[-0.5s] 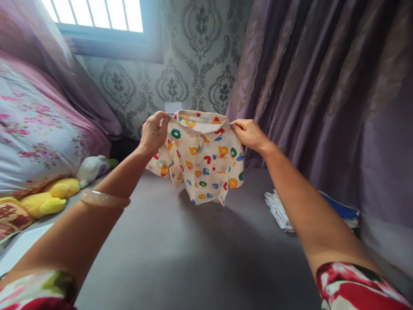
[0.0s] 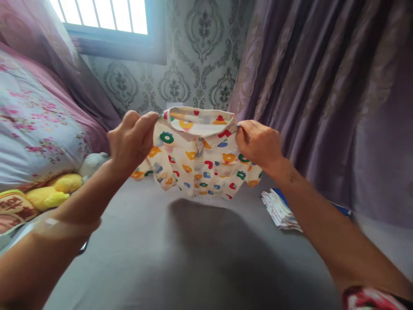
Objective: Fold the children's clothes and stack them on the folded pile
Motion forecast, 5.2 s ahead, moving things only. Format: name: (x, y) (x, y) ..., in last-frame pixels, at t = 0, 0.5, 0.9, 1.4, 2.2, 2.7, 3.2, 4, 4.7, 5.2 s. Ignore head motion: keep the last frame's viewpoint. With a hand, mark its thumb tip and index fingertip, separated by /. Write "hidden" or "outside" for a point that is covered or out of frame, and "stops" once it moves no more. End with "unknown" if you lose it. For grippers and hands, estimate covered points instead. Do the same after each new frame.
white children's shirt with colorful letter print: (199, 158) (194, 222) (193, 247) (194, 234) (195, 237) (194, 233) (193, 229) stops
right hand: (241, 130)/(237, 131) (247, 132)/(240, 139) (219, 181)/(220, 185) (213, 185)/(215, 187) (213, 183)/(212, 186) (208, 183)/(209, 185) (226, 183)/(230, 193) (235, 191)/(236, 193) (220, 185)/(217, 184) (171, 192)/(174, 186)

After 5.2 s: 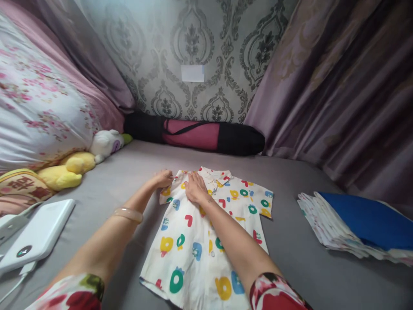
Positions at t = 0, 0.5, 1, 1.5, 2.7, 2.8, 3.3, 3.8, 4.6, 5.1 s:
left hand: (173, 177)/(172, 179) (167, 174)/(164, 175) (156, 198)/(151, 202) unknown
right hand: (186, 182)/(189, 174) (180, 185)/(185, 174) (227, 202)/(222, 199) (269, 272)/(275, 283) (271, 265)/(270, 273) (265, 243)/(261, 247) (233, 235)/(232, 214) (235, 253)/(232, 227) (247, 215)/(238, 206) (218, 182)/(225, 176)

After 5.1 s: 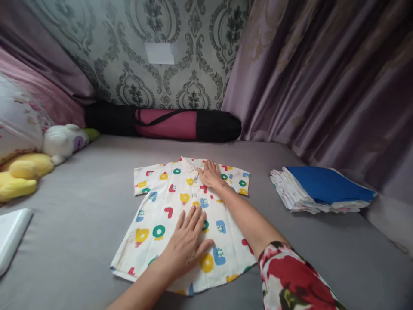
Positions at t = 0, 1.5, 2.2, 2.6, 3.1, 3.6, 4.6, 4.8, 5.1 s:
left hand: (211, 242)/(208, 214) (195, 226)/(185, 206) (203, 234)/(197, 210) (206, 241)/(198, 213) (187, 242)/(182, 212) (161, 234)/(157, 211) (253, 189)/(247, 187) (257, 185)/(246, 178) (249, 181)/(246, 178)
right hand: (199, 169)/(206, 162) (175, 167)/(179, 161) (194, 167)/(201, 160) (198, 167)/(202, 160) (221, 238)/(216, 214) (221, 290)/(207, 256) (251, 236)/(253, 240) (250, 240)/(253, 245) (250, 242)/(250, 242)

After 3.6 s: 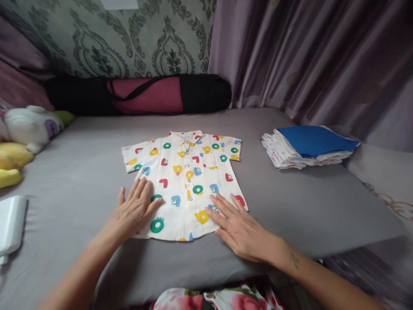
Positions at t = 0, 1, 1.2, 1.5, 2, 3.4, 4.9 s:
white children's shirt with colorful letter print: (186, 181) (184, 183) (181, 182) (182, 181) (189, 184) (183, 185) (178, 185)
left hand: (161, 201)/(154, 183) (245, 153)/(239, 152) (249, 150)/(239, 145) (242, 147)/(239, 145) (227, 126)/(227, 129) (198, 160)/(196, 144) (198, 227)/(195, 193)
right hand: (217, 233)/(204, 211) (242, 192)/(245, 195) (242, 195)/(245, 199) (242, 196)/(242, 197) (235, 206)/(237, 182) (222, 187)/(214, 179) (192, 146)/(198, 136)

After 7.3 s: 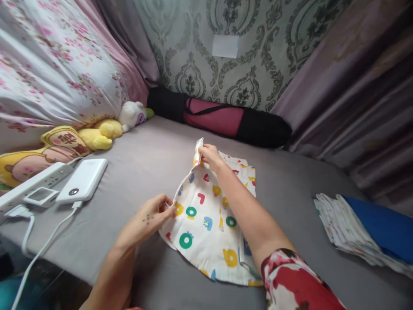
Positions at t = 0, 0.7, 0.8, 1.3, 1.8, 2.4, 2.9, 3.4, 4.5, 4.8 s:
white children's shirt with colorful letter print: (212, 215) (229, 219) (229, 218) (229, 217) (225, 215) stops
left hand: (178, 206)/(173, 211) (208, 224)/(204, 225) (208, 221)/(203, 224) (200, 228)/(209, 225) (205, 233)/(208, 212) (203, 229)/(207, 213) (209, 235)/(213, 213) (205, 234)/(212, 212) (210, 247)/(212, 217) (208, 242)/(210, 215)
right hand: (198, 152)/(196, 151) (235, 176)/(233, 175) (237, 177)/(236, 178) (220, 155)/(216, 157) (213, 154)/(213, 155) (215, 152)/(213, 153) (213, 166)/(215, 158) (204, 163)/(207, 155) (237, 170)/(243, 164) (230, 201)/(232, 184)

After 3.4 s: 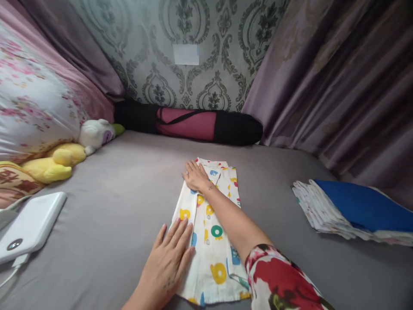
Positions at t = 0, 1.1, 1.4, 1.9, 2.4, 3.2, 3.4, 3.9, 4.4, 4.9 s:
white children's shirt with colorful letter print: (209, 224) (209, 224) (209, 224) (209, 224) (209, 224) (209, 224) (209, 224) (207, 225) (208, 225) (210, 208)
left hand: (190, 251)/(194, 226) (196, 266)/(196, 231) (192, 261)/(193, 229) (197, 295)/(198, 241) outside/(202, 264) (170, 293)/(181, 272) (163, 293)/(178, 279) (157, 287)/(173, 277) (160, 266)/(182, 255) (173, 241)/(175, 239)
right hand: (183, 173)/(185, 164) (218, 174)/(223, 166) (212, 208)/(213, 189) (202, 273)/(200, 234) outside/(204, 267) (231, 304)/(223, 264) (232, 307)/(224, 269) (242, 304)/(231, 271) (259, 287)/(235, 259) (249, 253)/(241, 251)

